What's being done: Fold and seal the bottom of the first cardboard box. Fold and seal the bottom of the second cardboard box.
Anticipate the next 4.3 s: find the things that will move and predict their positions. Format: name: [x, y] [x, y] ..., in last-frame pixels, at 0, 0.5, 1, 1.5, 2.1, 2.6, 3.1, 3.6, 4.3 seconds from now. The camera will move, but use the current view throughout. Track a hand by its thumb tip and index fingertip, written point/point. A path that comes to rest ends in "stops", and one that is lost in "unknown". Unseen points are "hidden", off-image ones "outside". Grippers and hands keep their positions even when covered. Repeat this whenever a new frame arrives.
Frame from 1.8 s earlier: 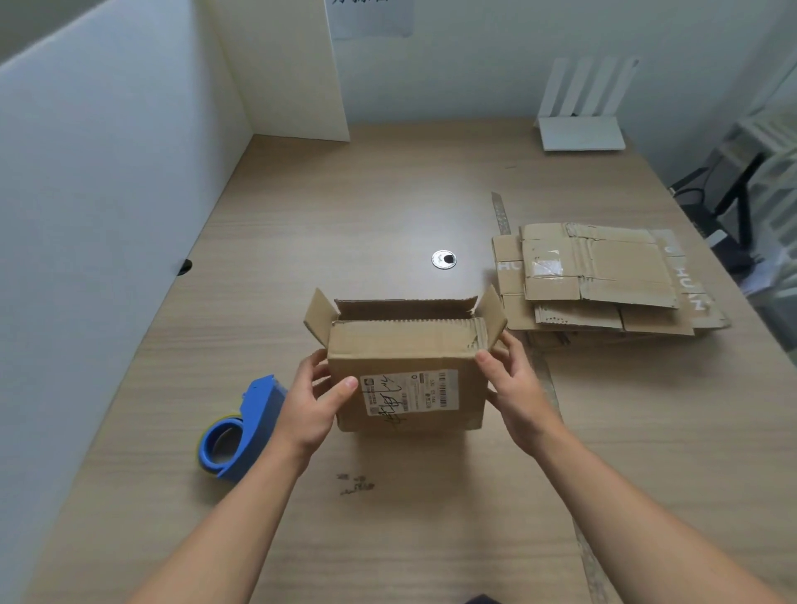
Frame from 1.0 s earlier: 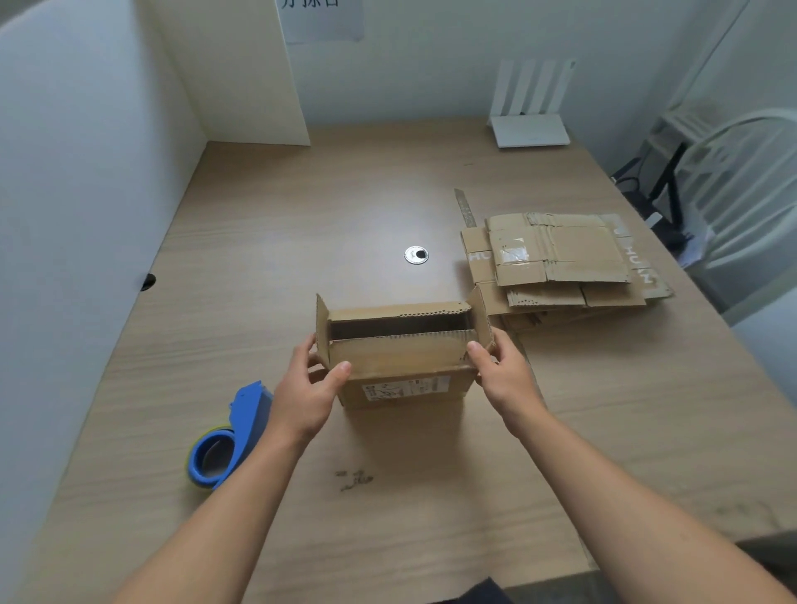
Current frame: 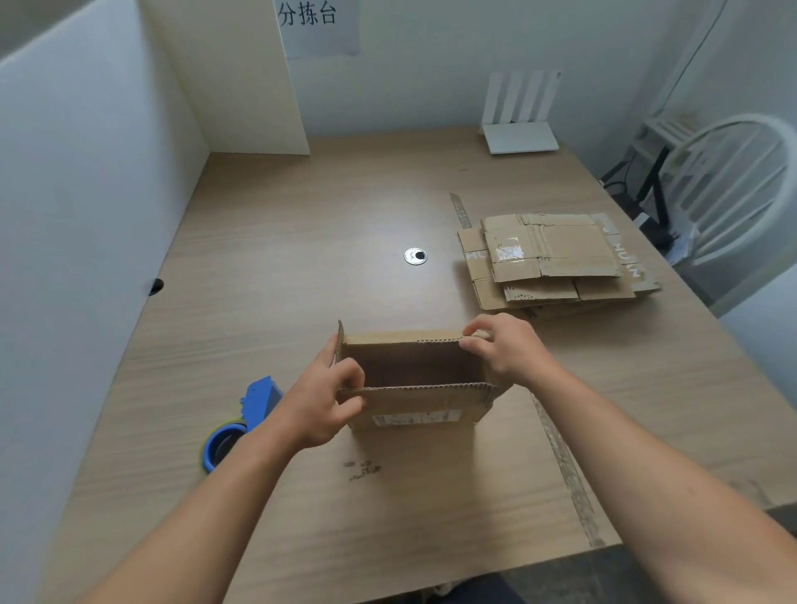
cardboard box with white label: [417, 379] [417, 373] [414, 375] [416, 371] [460, 326] [550, 219] [525, 159] [499, 170] [503, 171]
stack of flattened cardboard boxes: [553, 266] [553, 266] [553, 266] [553, 266] [553, 266] [553, 266] [553, 266] [553, 266] [595, 218]
left hand: [359, 397]/[355, 392] [370, 401]/[377, 373] [364, 398]/[370, 360] [370, 411]/[353, 372] [406, 344]/[386, 303] [519, 213]/[506, 176] [518, 159]/[502, 140] [492, 176]/[476, 164] [511, 250]/[472, 255]
right hand: [460, 339]/[463, 336] [476, 318]/[479, 305] [488, 343]/[483, 332] [475, 418]/[475, 381] [495, 371]/[540, 328] [591, 233]/[624, 209] [570, 159]/[581, 146] [537, 170]/[548, 158] [620, 219]/[628, 230]

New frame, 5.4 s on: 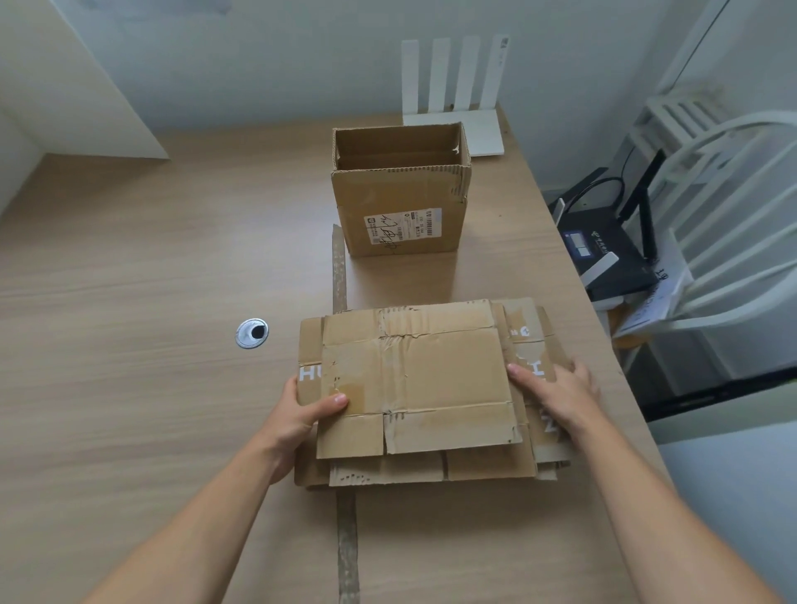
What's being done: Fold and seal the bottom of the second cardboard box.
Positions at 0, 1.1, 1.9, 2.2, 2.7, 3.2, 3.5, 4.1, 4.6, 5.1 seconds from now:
stack of flattened cardboard boxes: [430, 399] [19, 454] outside outside outside stops
small plain cardboard box: [417, 379] [70, 412] outside outside outside outside outside outside outside outside
left hand: [351, 401]/[325, 375] outside outside outside outside outside outside outside outside outside
right hand: [505, 366]/[524, 360] [190, 385]/[262, 325] [27, 358]/[102, 311] outside/[49, 343] outside outside outside outside outside outside

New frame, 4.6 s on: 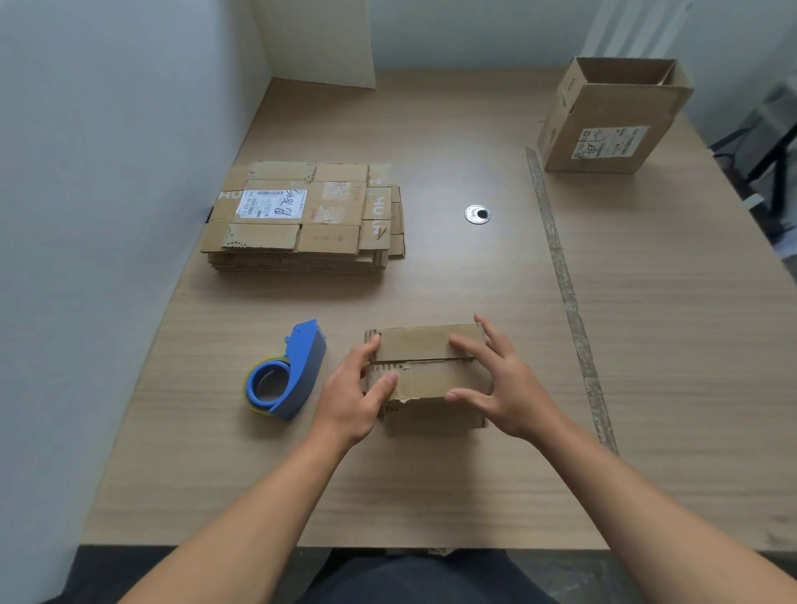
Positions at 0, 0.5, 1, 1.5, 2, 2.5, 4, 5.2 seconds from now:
small plain cardboard box: [426, 376] [421, 394] [407, 383] [397, 382] [403, 381] [421, 398] [412, 409] [416, 379]
blue tape dispenser: [286, 371] [286, 371] [286, 371] [287, 363] [328, 345] [372, 370] stops
left hand: [391, 374]/[378, 337] [387, 390]/[376, 355] [355, 366]/[346, 341] [297, 377]/[289, 332] [326, 350]/[323, 298] [366, 392]/[392, 346] [366, 390]/[398, 372] [367, 393]/[396, 363]
right hand: [444, 395]/[448, 338] [441, 414]/[439, 361] [415, 396]/[404, 360] [407, 385]/[398, 359] [406, 383]/[415, 327] [423, 362]/[415, 331] [387, 351]/[401, 355] [453, 364]/[459, 365]

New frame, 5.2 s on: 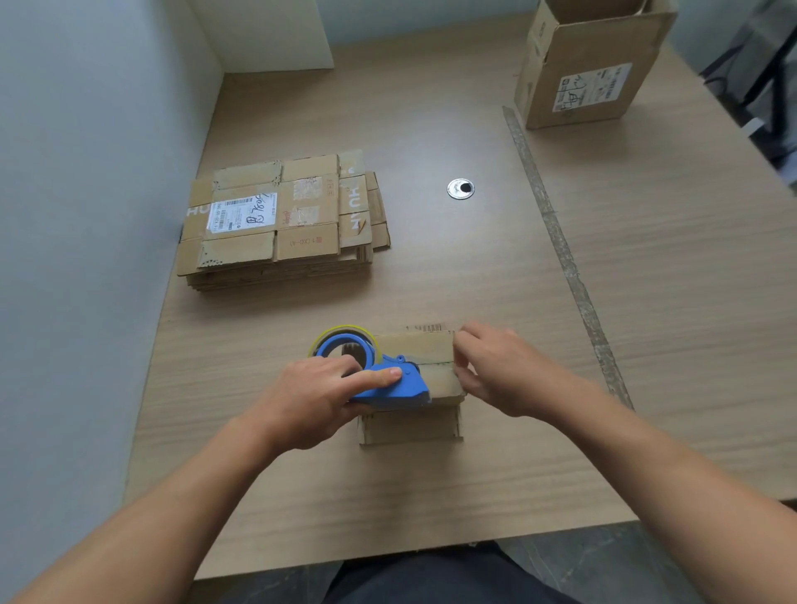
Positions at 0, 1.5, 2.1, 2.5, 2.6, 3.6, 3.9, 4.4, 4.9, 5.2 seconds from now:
small plain cardboard box: [417, 380] [422, 383] [422, 383] [422, 383] [422, 383] [419, 384] [411, 385] [386, 387] [377, 390] [352, 394]
blue tape dispenser: [370, 371] [367, 369] [377, 366] [379, 365] [378, 366] [380, 364] [347, 368] [262, 405] [256, 417] [246, 426]
left hand: [367, 404]/[393, 368] [368, 399]/[393, 363] [374, 381]/[405, 329] [379, 374]/[412, 326] [380, 374]/[413, 329] [377, 375]/[411, 325] [347, 369]/[379, 328] [266, 399]/[300, 363] [260, 411]/[291, 377] [253, 421]/[284, 385]
right hand: [453, 359]/[459, 359] [488, 352]/[498, 352] [465, 350]/[479, 356] [457, 362]/[467, 361] [457, 361]/[465, 361] [437, 347]/[454, 362] [435, 341]/[442, 340] [428, 342]/[430, 335] [428, 342]/[431, 329] [373, 403]/[370, 346]

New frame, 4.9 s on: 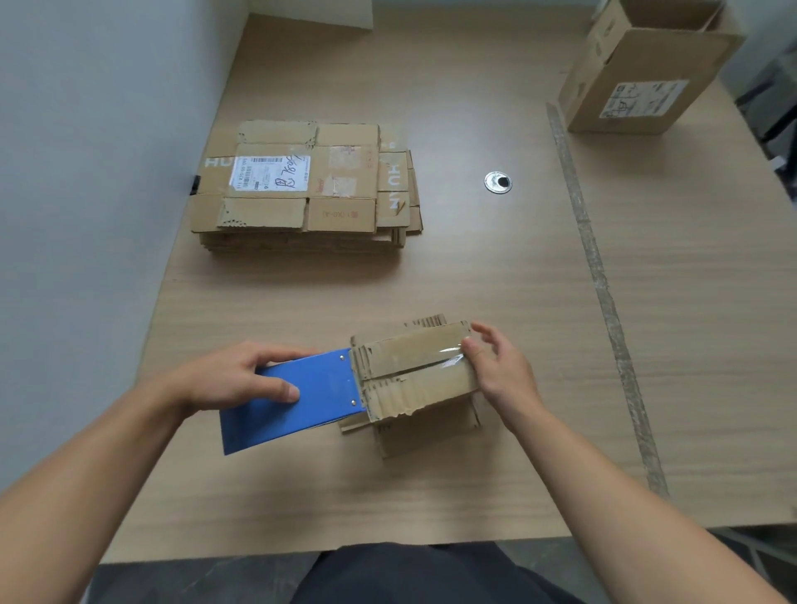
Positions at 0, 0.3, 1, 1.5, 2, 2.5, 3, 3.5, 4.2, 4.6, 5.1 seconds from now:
small plain cardboard box: [415, 382] [401, 387] [399, 386] [398, 388] [406, 384] [411, 376] [418, 376] [418, 371] [426, 351] stops
blue tape dispenser: [293, 400] [282, 409] [280, 412] [264, 418] [289, 422] [297, 421] [305, 419] [318, 430] [313, 391] [314, 390] [324, 385]
left hand: [299, 394]/[330, 361] [291, 404]/[324, 369] [285, 408]/[316, 375] [272, 413]/[302, 377] [296, 419]/[322, 382] [302, 418]/[328, 378] [318, 412]/[342, 375] [329, 412]/[329, 372] [310, 404]/[304, 344] [312, 405]/[309, 343] [330, 414]/[343, 374]
right hand: [465, 338]/[467, 325] [413, 397]/[409, 336] [413, 385]/[406, 346] [418, 382]/[409, 348] [418, 400]/[394, 369] [398, 408]/[400, 372] [392, 409]/[388, 362] [370, 413]/[386, 369] [388, 405]/[398, 364] [407, 376]/[405, 362] [422, 366]/[413, 328]

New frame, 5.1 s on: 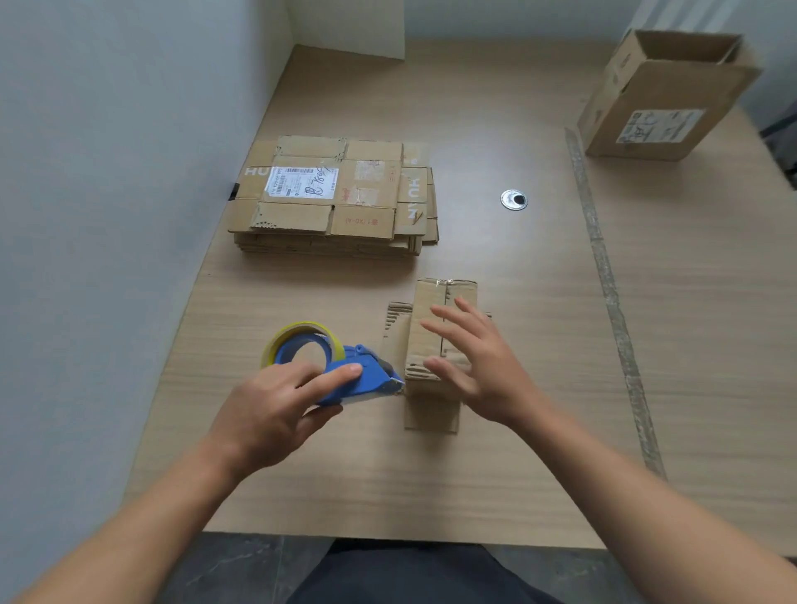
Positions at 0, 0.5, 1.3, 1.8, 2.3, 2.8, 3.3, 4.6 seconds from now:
blue tape dispenser: [334, 369] [353, 377] [335, 379] [346, 369] [347, 367] [348, 371] [336, 381] [351, 350]
left hand: [338, 397]/[352, 359] [351, 406]/[367, 362] [347, 377]/[380, 350] [363, 365]/[388, 342] [363, 366]/[388, 339] [363, 368]/[386, 339] [340, 379]/[363, 341] [380, 348]/[380, 325]
right hand: [426, 359]/[421, 325] [408, 365]/[414, 372] [498, 380]/[500, 399] [469, 369]/[466, 379] [454, 387]/[472, 388] [443, 376]/[439, 327] [432, 358]/[426, 330] [414, 361]/[422, 332]

